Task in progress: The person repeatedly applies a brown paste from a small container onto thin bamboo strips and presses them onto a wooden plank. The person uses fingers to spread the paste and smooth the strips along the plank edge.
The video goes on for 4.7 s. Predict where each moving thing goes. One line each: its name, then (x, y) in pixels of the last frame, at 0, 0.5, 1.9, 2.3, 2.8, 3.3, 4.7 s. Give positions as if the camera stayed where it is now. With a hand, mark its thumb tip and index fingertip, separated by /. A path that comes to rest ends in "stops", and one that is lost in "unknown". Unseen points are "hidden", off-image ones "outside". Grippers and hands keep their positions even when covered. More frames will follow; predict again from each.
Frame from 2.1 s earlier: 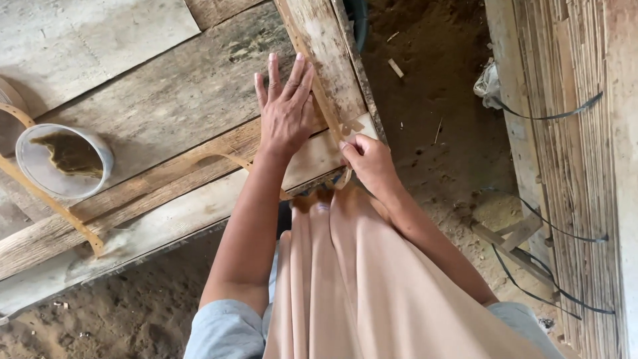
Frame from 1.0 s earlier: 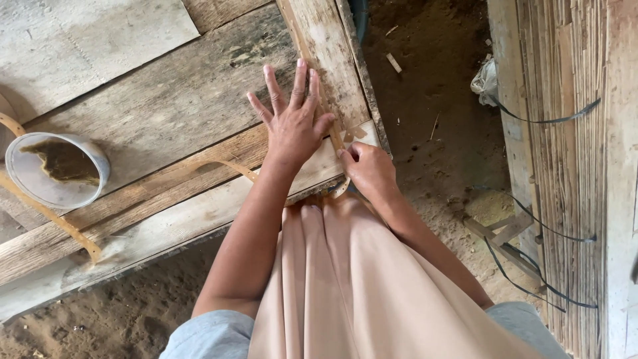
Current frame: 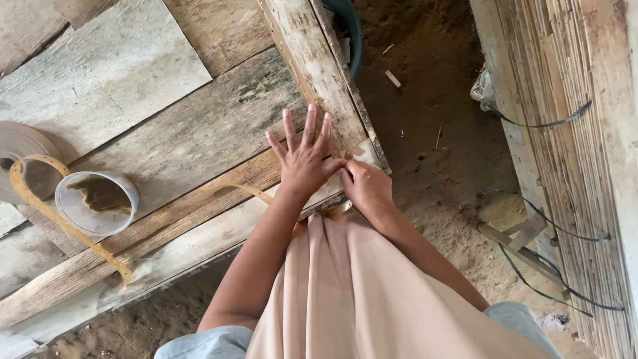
perforated brown tape strip: (346, 202) (331, 208) (312, 114) (331, 149) (343, 193) (361, 156) (328, 76)
left hand: (348, 164)/(330, 116) (344, 164)/(328, 114) (347, 164)/(323, 118) (325, 163)/(320, 127) (315, 153)/(328, 132) (324, 142)/(323, 120) outside
right hand: (341, 172)/(349, 176) (331, 184)/(340, 186) (283, 65)/(318, 16) (310, 115)/(340, 72) (331, 152)/(360, 113) (343, 168)/(373, 140) (337, 8)/(342, 18)

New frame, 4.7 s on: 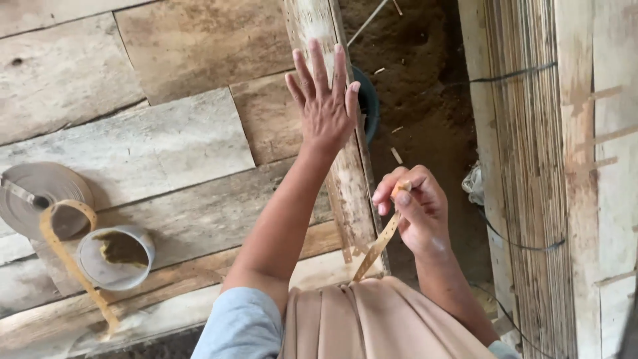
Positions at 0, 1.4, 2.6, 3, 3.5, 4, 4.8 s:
perforated brown tape strip: (379, 243) outside (304, 88) (319, 115) (311, 130) (320, 207) (56, 307)
left hand: (352, 91)/(336, 56) (294, 47)/(268, 6) (293, 54)/(279, 6) (282, 41)/(270, 3) (279, 90)/(275, 50) (285, 174)/(272, 134) (41, 299)/(56, 258)
right hand: (398, 196)/(398, 199) (292, 22)/outside outside (288, 36)/outside (302, 100)/(329, 65) (300, 116)/(264, 119) (48, 347)/(53, 349)

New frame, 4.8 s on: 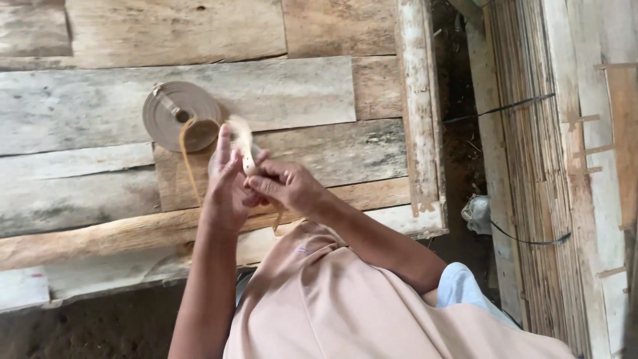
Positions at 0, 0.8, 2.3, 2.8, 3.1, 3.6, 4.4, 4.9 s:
perforated brown tape strip: (247, 160) (239, 163) (242, 160) (239, 167) (258, 149) (215, 186) (360, 152) (421, 131)
left hand: (235, 152)/(235, 133) (232, 191)/(244, 204) (232, 189)/(243, 195) (231, 186)/(242, 195) (225, 184)/(235, 198) (141, 193)/(175, 209) (354, 118)/(361, 116) (434, 132)/(433, 129)
right hand: (251, 181)/(248, 187) (280, 120)/(290, 113) (318, 133)/(321, 110) (268, 167)/(246, 151) (263, 200)/(231, 170) (236, 209)/(227, 165) (371, 175)/(373, 166) (422, 150)/(421, 149)

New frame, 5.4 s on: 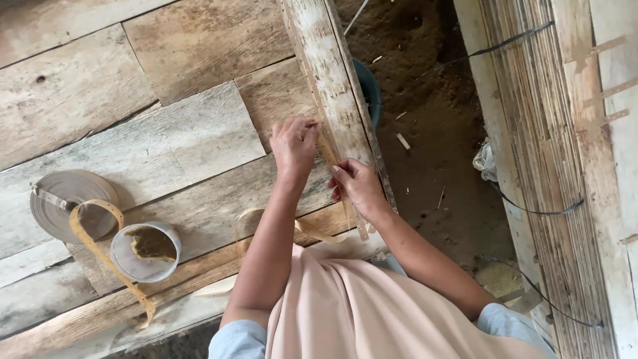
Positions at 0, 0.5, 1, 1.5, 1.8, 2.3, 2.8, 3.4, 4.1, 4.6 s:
perforated brown tape strip: (330, 160) (331, 155) (334, 159) (333, 162) (333, 166) (359, 210) (356, 200) (365, 153) (268, 192) (127, 268)
left hand: (318, 127)/(313, 122) (321, 122)/(311, 121) (327, 133)/(327, 119) (334, 144)/(324, 119) (338, 156)/(324, 119) (338, 157)/(323, 119) (351, 95)/(340, 65) (357, 107)/(346, 77) (262, 225)/(275, 224) (129, 288)/(143, 270)
right hand: (333, 168)/(331, 172) (334, 166)/(333, 171) (334, 163)/(333, 170) (332, 164)/(331, 173) (331, 162)/(330, 172) (343, 167)/(345, 176) (363, 152)/(363, 152) (371, 156)/(368, 149) (293, 140)/(293, 123) (110, 245)/(115, 216)

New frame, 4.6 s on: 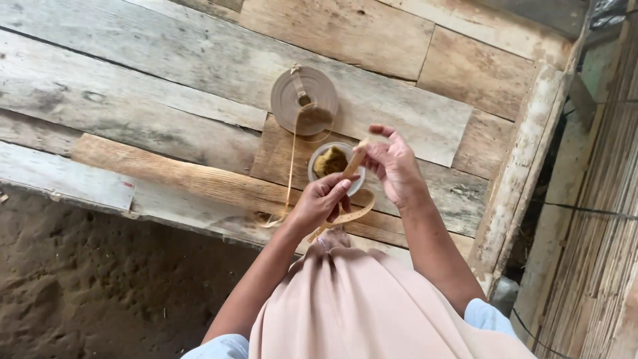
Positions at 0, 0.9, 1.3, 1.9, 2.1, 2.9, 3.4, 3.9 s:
perforated brown tape strip: (352, 168) (356, 149) (316, 202) (418, 187) (459, 169) (483, 163) (478, 132) (464, 133)
left hand: (347, 182)/(356, 177) (322, 179)/(324, 195) (301, 170)/(323, 198) (416, 238)/(422, 219) (449, 162)/(454, 167) (504, 101)/(503, 98) (490, 96)/(492, 91) (474, 98)/(470, 96)
right hand: (369, 143)/(376, 127) (327, 201)/(319, 169) (333, 205)/(319, 169) (435, 163)/(437, 134) (467, 190)/(472, 166) (484, 173)/(494, 158) (473, 142)/(467, 144) (464, 143)/(459, 146)

